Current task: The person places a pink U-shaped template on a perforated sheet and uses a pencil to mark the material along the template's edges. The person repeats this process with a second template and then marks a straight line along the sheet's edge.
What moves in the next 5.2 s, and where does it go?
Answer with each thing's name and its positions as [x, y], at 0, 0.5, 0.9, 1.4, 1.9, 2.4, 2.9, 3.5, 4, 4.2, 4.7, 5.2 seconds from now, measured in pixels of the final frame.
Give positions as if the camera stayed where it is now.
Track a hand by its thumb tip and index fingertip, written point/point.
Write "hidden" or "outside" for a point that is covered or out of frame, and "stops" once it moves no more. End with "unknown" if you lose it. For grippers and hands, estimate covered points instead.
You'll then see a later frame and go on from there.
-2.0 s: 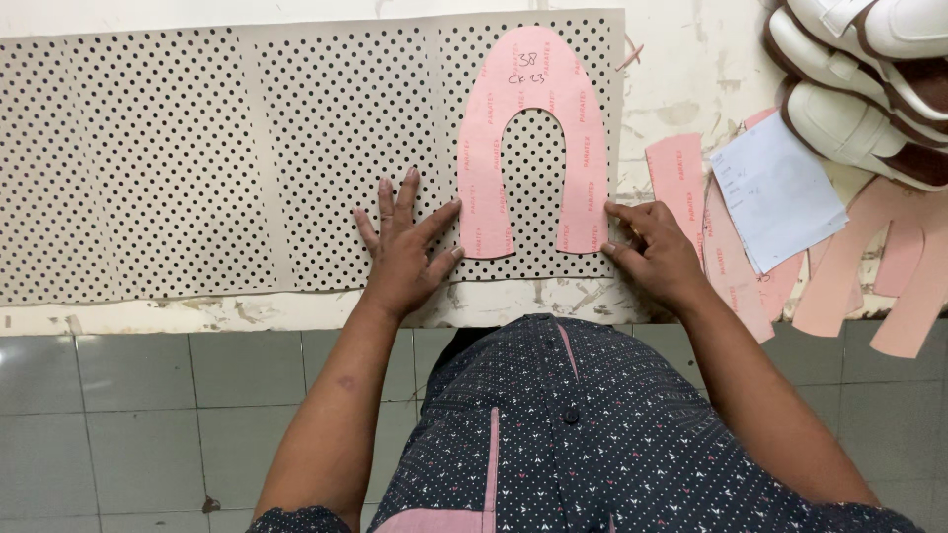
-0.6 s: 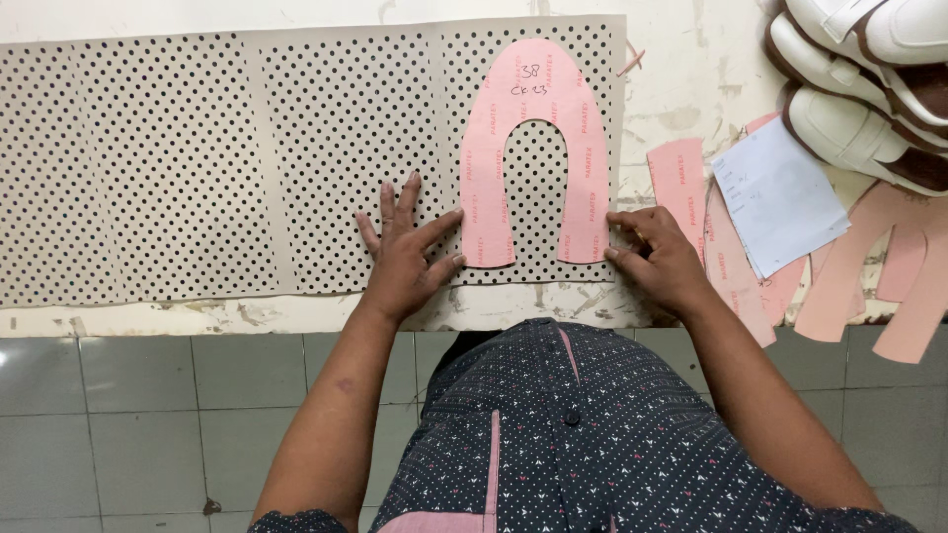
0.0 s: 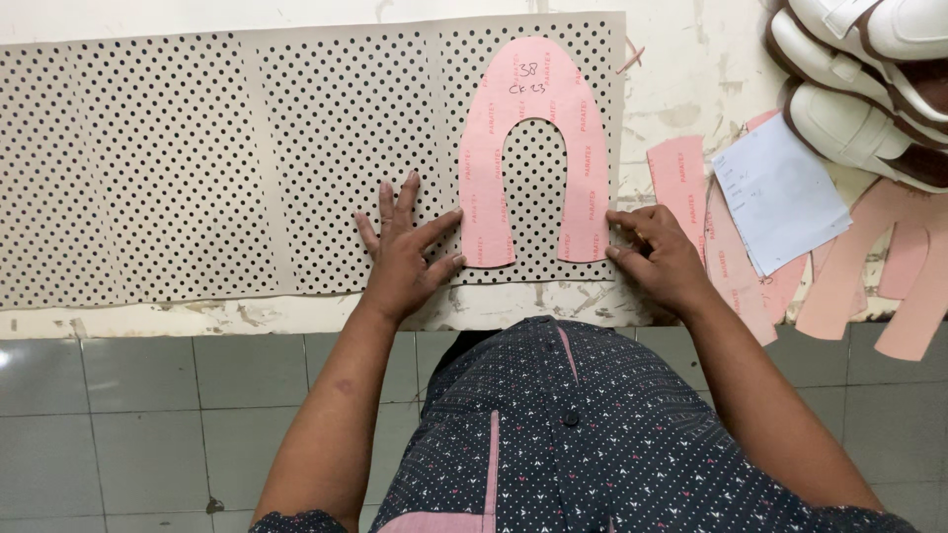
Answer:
pink U-shaped template marked 38: [533, 107] [532, 105] [532, 106] [531, 105] [531, 104] [529, 105] [503, 108] [514, 105] [510, 110] [507, 111] [498, 113] [496, 89]
thin yellow pencil: hidden hidden hidden hidden hidden hidden hidden [465, 226] [461, 241] [458, 243] [450, 196] [442, 145]
left hand: [463, 265]/[461, 220] [463, 262]/[459, 218] [465, 263]/[459, 218] [464, 263]/[458, 218] [464, 263]/[458, 218] [460, 255]/[460, 216] [571, 234]/[534, 161] [574, 223]/[548, 162] [568, 224]/[547, 166] [562, 221]/[547, 165] [563, 226]/[523, 165] [561, 240]/[545, 182]
right hand: [610, 253]/[609, 216] [621, 244]/[608, 215] [609, 253]/[609, 217] [609, 252]/[608, 216] [623, 247]/[612, 213] [600, 247]/[606, 203] [579, 251]/[588, 204] [460, 247]/[456, 236] [454, 257]/[451, 246] [456, 262]/[448, 253] [452, 251]/[449, 247] [435, 160]/[439, 156]

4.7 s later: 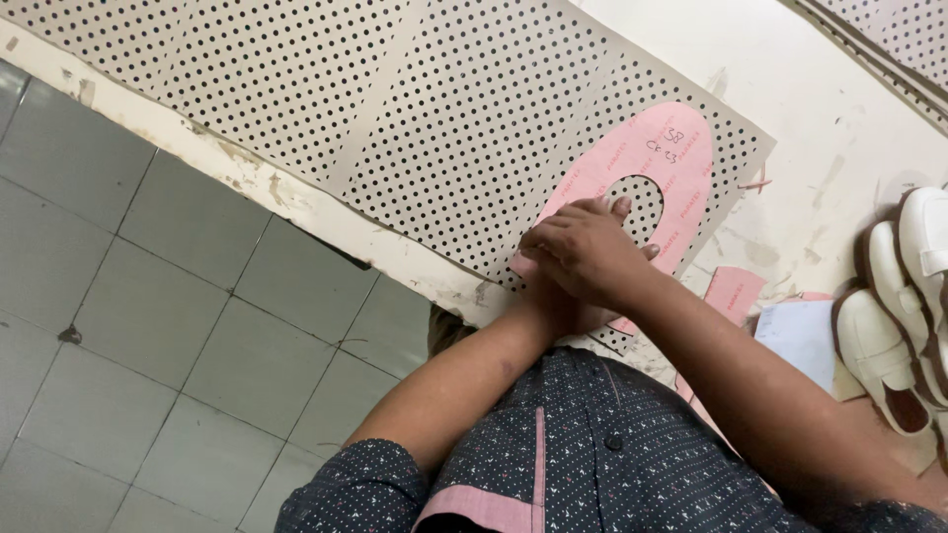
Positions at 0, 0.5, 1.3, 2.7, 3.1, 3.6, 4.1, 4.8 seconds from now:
pink U-shaped template marked 38: [649, 164] [655, 142] [645, 154] [656, 170] [655, 171] [660, 172] [667, 170] [673, 170]
thin yellow pencil: [559, 205] [582, 159] [674, 93] [665, 334] [654, 339] [625, 321] [627, 317] [664, 306]
left hand: [637, 290]/[639, 220] [623, 300]/[640, 244] [633, 296]/[650, 235] [637, 299]/[648, 251] [615, 283]/[648, 252] [620, 290]/[650, 255] [625, 291]/[656, 254] [595, 254]/[646, 218]
right hand: [531, 253]/[528, 247] [569, 167]/[571, 165] [653, 93]/[653, 88] [666, 341]/[666, 336] [661, 351]/[660, 345] [636, 343]/[635, 331] [633, 332]/[630, 321] [663, 309]/[662, 302]

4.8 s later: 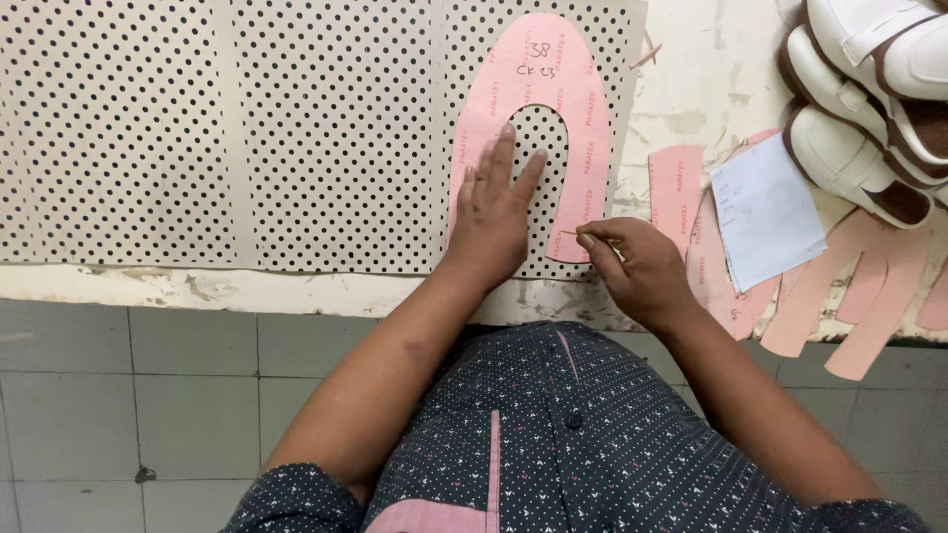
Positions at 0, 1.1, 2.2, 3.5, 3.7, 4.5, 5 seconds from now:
pink U-shaped template marked 38: [538, 92] [526, 83] [493, 94] [484, 107] stops
thin yellow pencil: [590, 235] [594, 120] [481, 199] [477, 271] [474, 271] [425, 271] [485, 269]
left hand: [506, 213]/[536, 154] [468, 183]/[484, 127] [450, 211]/[447, 181] [446, 244]/[443, 186] [442, 245]/[440, 186] [443, 242]/[445, 184] [445, 218]/[451, 183]
right hand: [589, 240]/[588, 232] [579, 125]/[583, 122] [478, 197]/[479, 192] [480, 277]/[480, 268] [476, 278]/[475, 271] [439, 288]/[430, 277] [483, 271]/[486, 267]

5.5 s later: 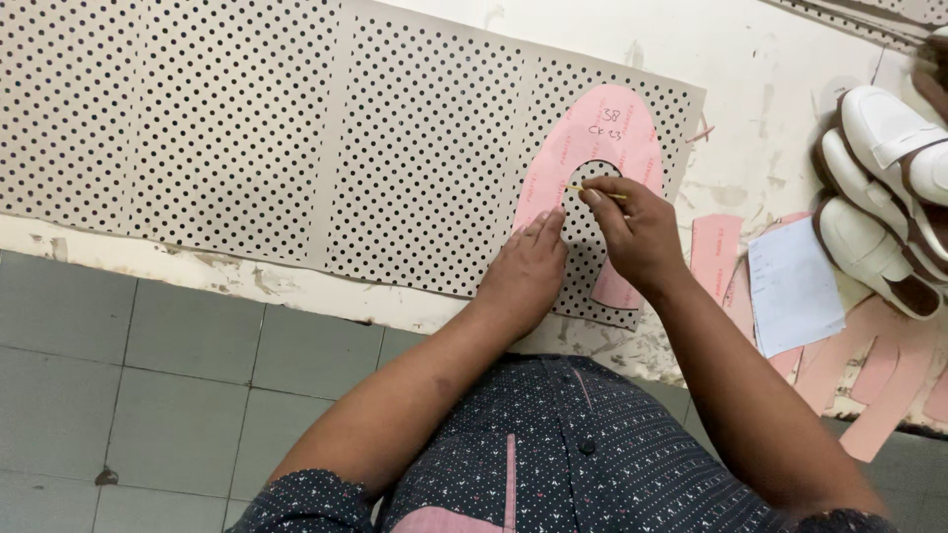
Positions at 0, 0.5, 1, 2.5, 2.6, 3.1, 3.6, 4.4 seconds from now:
pink U-shaped template marked 38: [600, 150] [628, 109] [630, 121] [715, 181] stops
thin yellow pencil: [600, 192] [591, 126] [578, 149] hidden hidden hidden hidden hidden
left hand: [552, 265]/[556, 243] [569, 265]/[571, 233] [577, 264]/[579, 237] [668, 392]/[658, 380] [643, 385]/[625, 363] [484, 347]/[460, 340] [357, 326]/[339, 316] [439, 237]/[418, 222]
right hand: [590, 194]/[590, 183] [583, 125]/[583, 122] [571, 154]/[572, 149] [600, 345]/[603, 316] [577, 344]/[590, 310] [434, 346]/[437, 316] [344, 320]/[357, 283] [411, 252]/[425, 197]

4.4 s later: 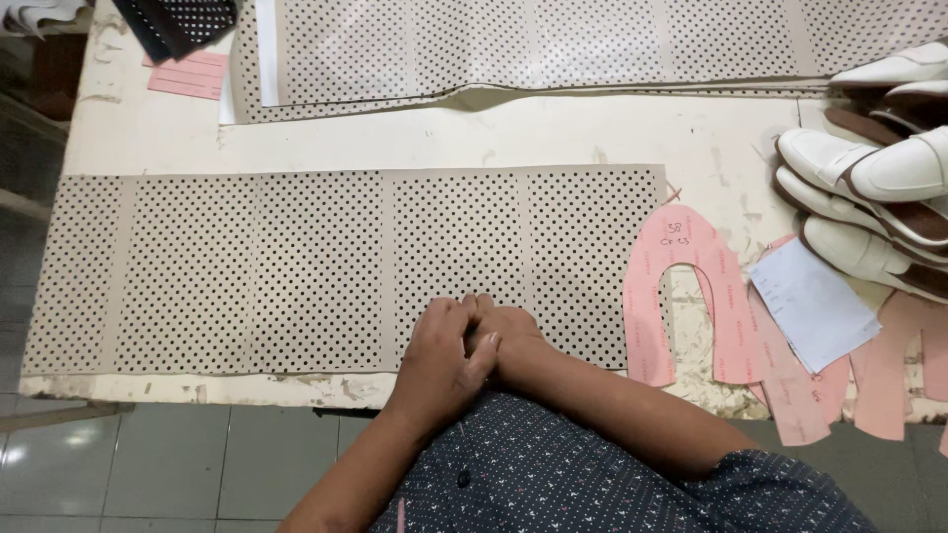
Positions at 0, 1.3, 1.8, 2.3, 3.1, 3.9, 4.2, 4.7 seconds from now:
thin yellow pencil: hidden [632, 192] [630, 194] [630, 195] [638, 197] [534, 269] [533, 295] [524, 386]
left hand: [492, 342]/[475, 334] [393, 351]/[324, 299] [394, 350]/[325, 300] [395, 351]/[326, 300] [397, 347]/[330, 296] [413, 333]/[344, 283] [413, 342]/[344, 280] [412, 350]/[355, 279]
right hand: [472, 358]/[474, 315] [604, 198]/[606, 194] [602, 200]/[603, 196] [603, 199]/[602, 196] [614, 196]/[613, 190] [512, 279]/[514, 276] [510, 303]/[515, 298] [498, 377]/[503, 373]

